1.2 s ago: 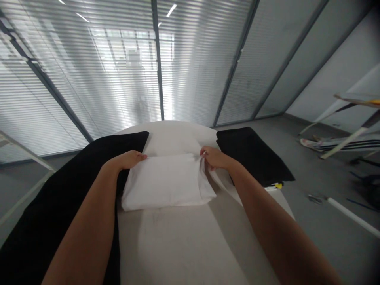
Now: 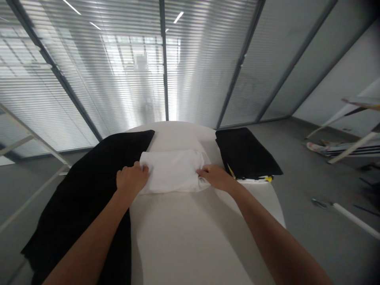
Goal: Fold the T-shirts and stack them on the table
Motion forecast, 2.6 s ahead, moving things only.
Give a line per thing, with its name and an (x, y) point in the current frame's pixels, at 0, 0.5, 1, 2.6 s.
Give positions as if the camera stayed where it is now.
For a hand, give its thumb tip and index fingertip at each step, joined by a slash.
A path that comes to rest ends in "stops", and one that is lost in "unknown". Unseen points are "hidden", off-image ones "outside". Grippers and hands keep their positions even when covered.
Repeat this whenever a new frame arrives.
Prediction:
left hand: (145, 166)/(138, 170) (144, 166)/(138, 174) (141, 168)/(137, 176) (142, 156)/(143, 160)
right hand: (197, 169)/(203, 178) (202, 182)/(211, 184) (208, 182)/(216, 188) unknown

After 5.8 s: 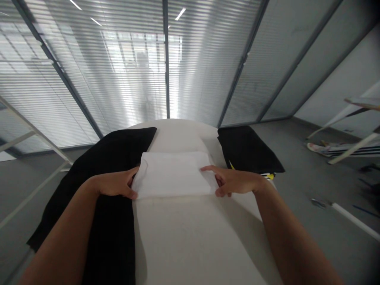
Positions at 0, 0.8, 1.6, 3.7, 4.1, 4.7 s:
white T-shirt: (175, 174) (175, 175) (171, 176) (246, 147) (251, 150) (251, 150)
left hand: (137, 197)/(148, 173) (158, 168)/(154, 155) (152, 163)/(152, 156) (138, 162)/(134, 154) stops
right hand: (218, 195)/(202, 170) (193, 169)/(191, 158) (170, 164)/(168, 154) (252, 153)/(247, 150) (253, 143)/(258, 136) (222, 151)/(226, 140)

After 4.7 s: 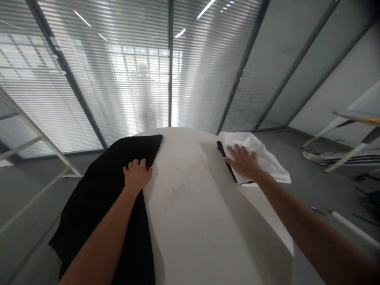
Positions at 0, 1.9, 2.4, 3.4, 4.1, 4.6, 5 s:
black T-shirt with pink lettering: (104, 202) (113, 210) (144, 231) (170, 225) (169, 216) (167, 210) (168, 208)
left hand: (149, 168)/(144, 160) (102, 174)/(100, 178) (183, 168)/(183, 162) (185, 191)/(184, 195) (160, 184)/(160, 191) (96, 203)/(97, 201) (180, 178)/(172, 167)
right hand: (227, 158)/(229, 148) (192, 179)/(190, 168) (191, 179)/(190, 169) (197, 174)/(191, 169) (204, 182)/(199, 182) (219, 168)/(214, 166) (190, 172)/(184, 159)

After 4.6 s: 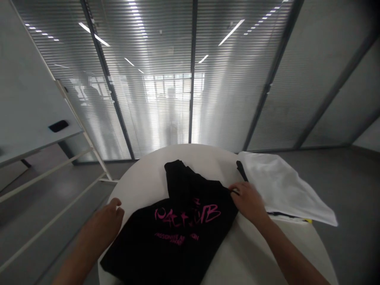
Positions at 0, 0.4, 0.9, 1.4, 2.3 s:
black T-shirt with pink lettering: (178, 226) (179, 224) (185, 215) (187, 217) (188, 210)
left hand: (124, 205)/(124, 204) (192, 195)/(186, 183) (161, 174)/(162, 173) (158, 179)/(148, 174) (133, 173)/(129, 170)
right hand: (234, 191)/(229, 188) (204, 191)/(199, 177) (220, 167)/(216, 167) (223, 175)/(228, 170) (260, 163)/(272, 159)

